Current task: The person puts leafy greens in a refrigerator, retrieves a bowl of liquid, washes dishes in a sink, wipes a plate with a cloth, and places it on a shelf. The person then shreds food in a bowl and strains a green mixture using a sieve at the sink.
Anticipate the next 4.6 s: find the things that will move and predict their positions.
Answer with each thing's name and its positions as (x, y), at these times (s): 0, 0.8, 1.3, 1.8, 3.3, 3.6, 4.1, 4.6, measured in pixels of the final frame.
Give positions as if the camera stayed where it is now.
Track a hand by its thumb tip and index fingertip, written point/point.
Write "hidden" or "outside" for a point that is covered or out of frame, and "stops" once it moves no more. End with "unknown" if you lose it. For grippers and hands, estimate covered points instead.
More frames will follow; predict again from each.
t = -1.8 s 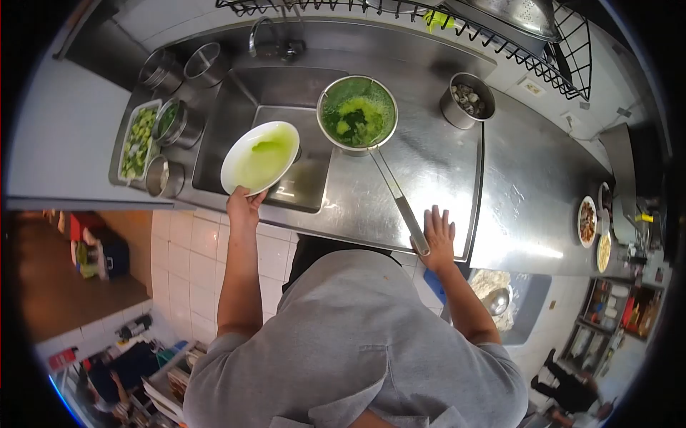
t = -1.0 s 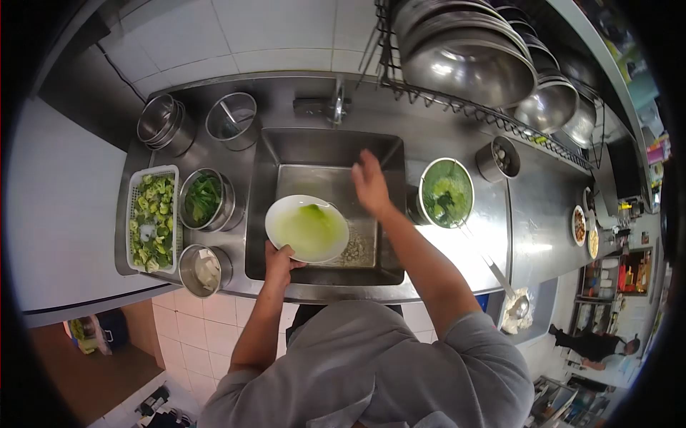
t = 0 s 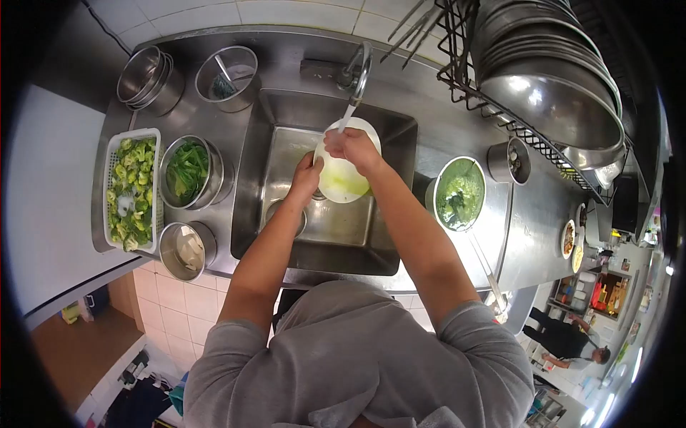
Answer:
white round plate: (347, 163) (313, 169) (305, 167) (313, 171) (327, 168) (327, 169) (349, 144) (336, 158)
blue-green scouring pad: (222, 87) (216, 86) (306, 124) (340, 183) (222, 81) stops
left hand: (322, 157)/(324, 151) (309, 171)/(306, 159) (276, 169)/(278, 166) (278, 167)/(289, 163) (288, 165)/(296, 158) (281, 167)/(297, 165) (343, 157)/(342, 140) (307, 143)/(308, 134)
right hand: (335, 133)/(327, 135) (221, 90)/(225, 83) (308, 117)/(318, 112) (338, 199)/(334, 187) (333, 115)/(335, 125) (343, 136)/(345, 137) (352, 131)/(344, 137) (350, 178)/(344, 178)

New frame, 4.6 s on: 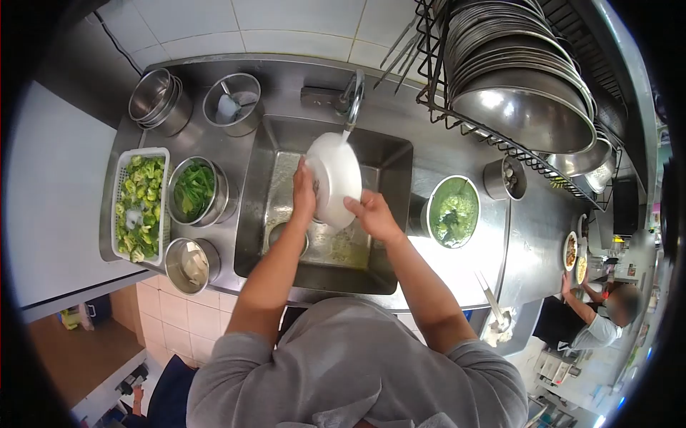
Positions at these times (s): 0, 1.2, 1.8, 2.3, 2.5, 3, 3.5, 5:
white round plate: (333, 181) (339, 183) (302, 220) (297, 229) (314, 240) (367, 322) outside outside
left hand: (307, 167)/(308, 158) (295, 176)/(304, 172) (276, 223)/(272, 204) (267, 246)/(264, 220) (290, 259)/(299, 236) (329, 331)/(363, 325) (424, 424)/(437, 422) outside
right hand: (346, 199)/(341, 199) (308, 207)/(310, 179) (332, 162)/(329, 161) (356, 122)/(352, 121) (349, 231)/(353, 207) (387, 317)/(393, 312) outside unknown

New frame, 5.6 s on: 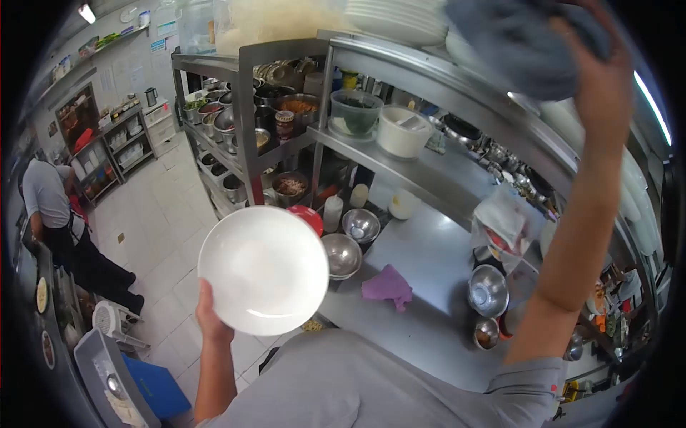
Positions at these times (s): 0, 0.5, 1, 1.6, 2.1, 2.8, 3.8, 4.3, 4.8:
white round plate: (264, 270) (287, 240) (273, 233) (308, 237) (312, 233) (300, 99) outside outside hidden
gray-blue cloth: (520, 43) (255, 256) (280, 262) (359, 254) (370, 260) (343, 285) (533, 327) (619, 108) hidden
left hand: (203, 280)/(222, 265) (220, 248)/(244, 238) (211, 238)/(227, 228) (246, 223)/(265, 217) (296, 250)/(311, 246) (227, 119)/(240, 110) outside outside (296, 273)/(318, 272)
right hand: (554, 25)/(552, 1) (263, 300)/(244, 272) (284, 298)/(276, 279) (339, 298)/(345, 281) (383, 250)/(373, 247) (367, 292)/(353, 277) (547, 346)/(546, 316) unknown

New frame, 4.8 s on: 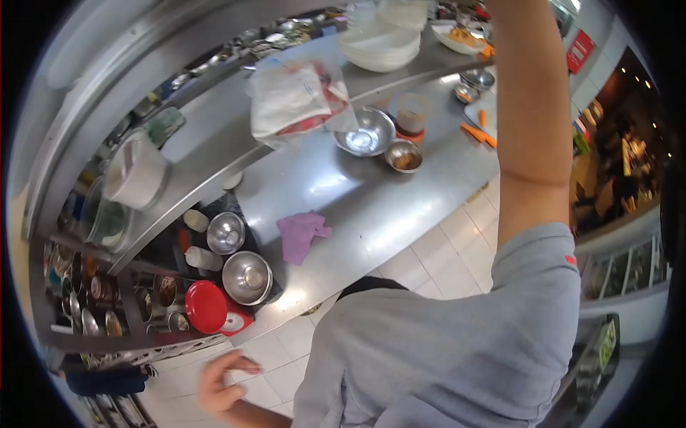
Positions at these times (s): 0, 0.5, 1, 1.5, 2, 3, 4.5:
left hand: (245, 379)/(250, 346) (297, 378)/(306, 375) (332, 342)/(334, 343) (349, 340)/(351, 343) (355, 336)/(358, 339) (354, 315)/(357, 319) (361, 330)/(366, 334)
right hand: outside (420, 149)/(419, 146) (412, 155)/(409, 152) (415, 155)/(412, 152) (407, 153)/(405, 151) (408, 157)/(411, 154) (408, 167)/(405, 166)

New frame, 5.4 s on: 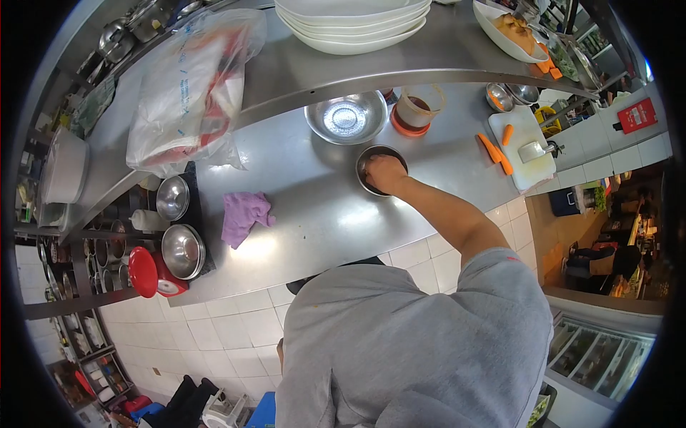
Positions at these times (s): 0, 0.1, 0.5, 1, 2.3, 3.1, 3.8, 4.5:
small steel bowl of brown food: (382, 171) (383, 172) (379, 180) (355, 206) (346, 206) stops
piece of brown food: hidden hidden hidden (349, 208) (338, 203) (366, 186) (373, 199) (299, 409)
left hand: (288, 329)/(293, 333) (288, 330)/(293, 334) (287, 331)/(292, 335) (286, 283)/(288, 290) (334, 209)/(329, 205) (332, 210)/(328, 201) (341, 210)/(337, 203) (301, 412)/(298, 412)
right hand: (372, 176)/(373, 172) (371, 176)/(372, 171) (367, 176)/(371, 176) (348, 199)/(350, 196) (348, 208)/(347, 204) (362, 192)/(358, 191) (377, 204)/(364, 196) (301, 407)/(299, 404)

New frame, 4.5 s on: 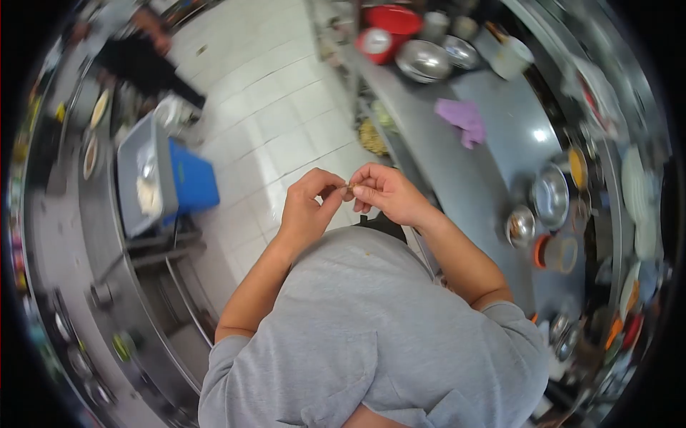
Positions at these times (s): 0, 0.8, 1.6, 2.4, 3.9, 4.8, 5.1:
piece of brown food: (348, 189) (148, 336) hidden hidden hidden hidden hidden
left hand: (343, 192)/(342, 187) (149, 339)/(149, 337) (269, 359)/(276, 360) (177, 393)/(176, 393) (154, 390)/(152, 387) (157, 381)/(158, 379) (148, 385)/(152, 381)
right hand: (356, 190)/(352, 188) (100, 373)/(98, 374) (75, 371)/(75, 372) (147, 382)/(149, 380) (153, 390)/(154, 391) (146, 345)/(138, 337) (145, 339)/(136, 326)

